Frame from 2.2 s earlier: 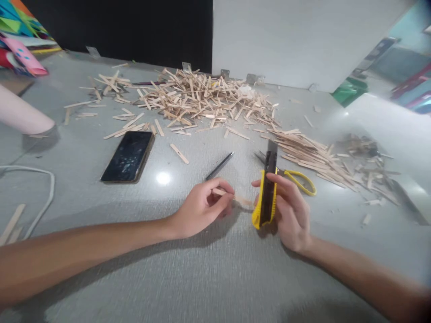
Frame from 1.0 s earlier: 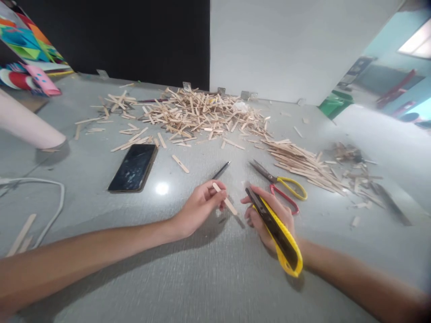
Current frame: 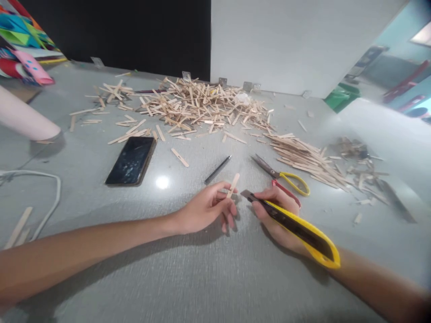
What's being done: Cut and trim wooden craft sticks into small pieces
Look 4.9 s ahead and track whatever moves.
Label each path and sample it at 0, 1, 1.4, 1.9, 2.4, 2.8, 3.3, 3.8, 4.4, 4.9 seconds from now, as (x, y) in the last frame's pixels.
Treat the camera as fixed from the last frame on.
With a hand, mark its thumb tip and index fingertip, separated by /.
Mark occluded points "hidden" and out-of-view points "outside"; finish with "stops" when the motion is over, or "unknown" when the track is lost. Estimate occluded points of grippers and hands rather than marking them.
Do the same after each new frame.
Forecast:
yellow utility knife: (295, 227) (259, 223) (262, 228) (264, 244) (263, 249) (264, 257) (254, 255) (254, 239) (247, 265) (253, 265)
left hand: (240, 197)/(239, 195) (240, 204)/(239, 204) (239, 206)/(236, 206) (234, 216)/(237, 209) (236, 215)/(236, 209) (237, 207)/(237, 207) (236, 207)/(238, 203) (238, 206)/(238, 204) (234, 219)/(237, 208) (232, 224)/(235, 212)
right hand: (254, 202)/(257, 203) (247, 212)/(246, 209) (247, 212)/(246, 211) (246, 213)/(243, 216) (243, 214)/(243, 216) (244, 216)/(243, 216) (251, 215)/(249, 215) (245, 214)/(244, 212) (244, 217)/(239, 220) (242, 216)/(243, 223)

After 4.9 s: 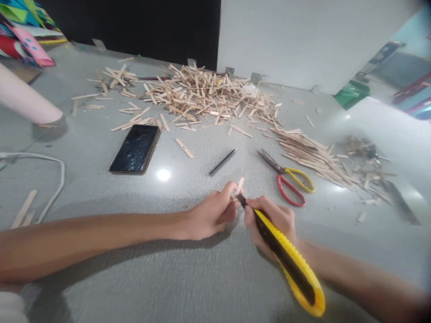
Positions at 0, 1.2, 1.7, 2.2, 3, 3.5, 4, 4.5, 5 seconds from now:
yellow utility knife: (284, 254) (298, 219) (279, 252) (287, 233) stops
scissors with red and yellow handles: (281, 171) (281, 171) (281, 171) (281, 171) (303, 231) (288, 254) (285, 255) (282, 257) (287, 241)
wooden craft stick: (238, 189) (237, 187) (230, 167) (253, 165) (217, 178) (215, 185) (210, 194) (221, 194) (234, 171)
left hand: (236, 216)/(239, 204) (246, 188)/(243, 191) (229, 177)/(232, 178) (236, 146)/(233, 164) (229, 154)/(210, 177) (229, 161)/(203, 190) (229, 165)/(203, 197) (239, 167)/(217, 191) (253, 144)/(245, 176)
right hand: (248, 209)/(249, 216) (252, 199)/(256, 198) (259, 204)/(243, 203) (295, 187)/(289, 186) (327, 251)/(297, 267) (311, 292)/(287, 284) unknown

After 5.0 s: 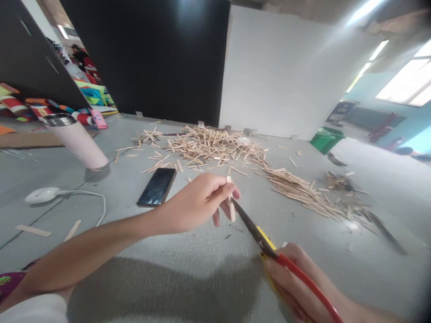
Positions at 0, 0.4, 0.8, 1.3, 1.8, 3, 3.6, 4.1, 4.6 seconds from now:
scissors with red and yellow handles: (271, 253) (272, 255) (269, 257) (269, 256) (277, 254) (276, 233) (293, 223) (296, 227) (296, 227)
wooden craft stick: (231, 200) (229, 201) (225, 207) (222, 210) (223, 208) (248, 221) (261, 232) (264, 235) (259, 228)
left hand: (240, 185)/(238, 204) (240, 186)/(239, 207) (238, 193)/(236, 213) (233, 201)/(233, 218) (237, 194)/(238, 213) (259, 203)/(251, 212) (259, 215)/(259, 219) (253, 229)/(257, 233) (246, 202)/(242, 213)
right hand: (265, 261)/(286, 298) (282, 266)/(285, 301) (269, 266)/(279, 286) (267, 266)/(276, 287) (281, 247)/(303, 300) (254, 242)/(264, 273) (266, 230)/(269, 252) (269, 233)/(271, 256) (268, 232)/(271, 254)

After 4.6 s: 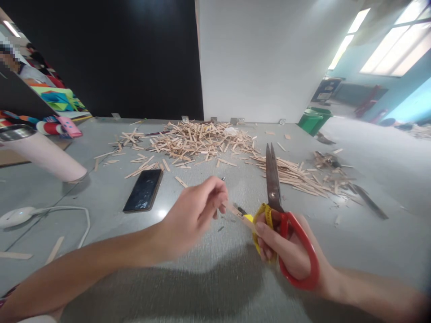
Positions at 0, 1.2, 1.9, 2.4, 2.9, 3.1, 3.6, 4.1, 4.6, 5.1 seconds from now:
scissors with red and yellow handles: (276, 212) (265, 251) (260, 248) (260, 241) (260, 235) (260, 233) (259, 233) (260, 241) (259, 240) (261, 229)
wooden craft stick: (242, 218) (206, 195) (202, 202) (208, 192) (210, 189) (208, 189) (208, 184) (211, 189) (212, 192) (208, 181)
left hand: (227, 194)/(225, 205) (211, 174)/(212, 196) (213, 184)/(209, 208) (216, 192)/(218, 196) (210, 204)/(218, 199) (207, 202)/(215, 198) (210, 199)/(211, 203) (209, 206)/(211, 212) (206, 203)/(211, 211) (212, 188)/(217, 192)
right hand: (252, 220)/(258, 241) (277, 268)/(270, 281) (260, 254)/(275, 280) (253, 245)/(281, 282) unknown

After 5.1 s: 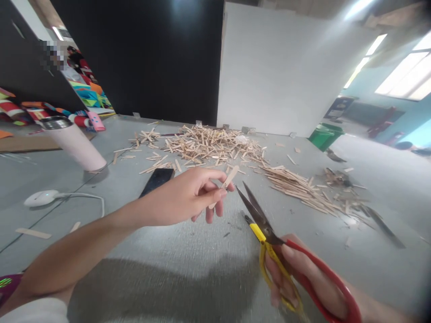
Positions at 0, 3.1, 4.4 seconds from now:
scissors with red and yellow handles: (273, 239) (277, 260) (262, 213)
wooden craft stick: (225, 185) (223, 190) (221, 209)
left hand: (230, 192)/(233, 196) (231, 198)/(227, 193) (228, 208)/(222, 207)
right hand: (276, 241)/(280, 289) (281, 266)/(285, 319) (259, 208)/(256, 230)

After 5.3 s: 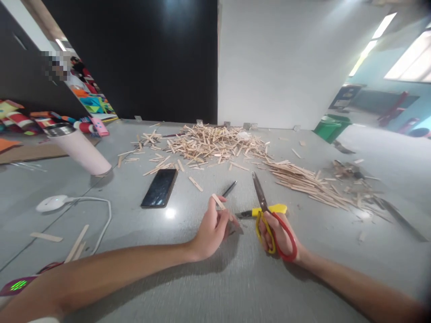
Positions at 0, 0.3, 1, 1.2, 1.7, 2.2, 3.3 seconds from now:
scissors with red and yellow handles: (265, 210) (261, 216) (260, 213) (260, 212) (254, 212) (261, 213) (269, 261)
wooden craft stick: (226, 211) (225, 208) (225, 207) (225, 208) (218, 207) (226, 207) (216, 190)
left hand: (230, 205)/(227, 205) (233, 206)/(226, 204) (232, 205)/(226, 203) (232, 205)/(226, 203) (232, 206)/(224, 203) (233, 207)/(227, 204) (233, 195)/(218, 192)
right hand: (263, 209)/(265, 233) (257, 219)/(267, 244) (257, 216)/(267, 240) (257, 215)/(266, 240) (255, 215)/(267, 240) (257, 216)/(268, 241) (277, 273)/(283, 314)

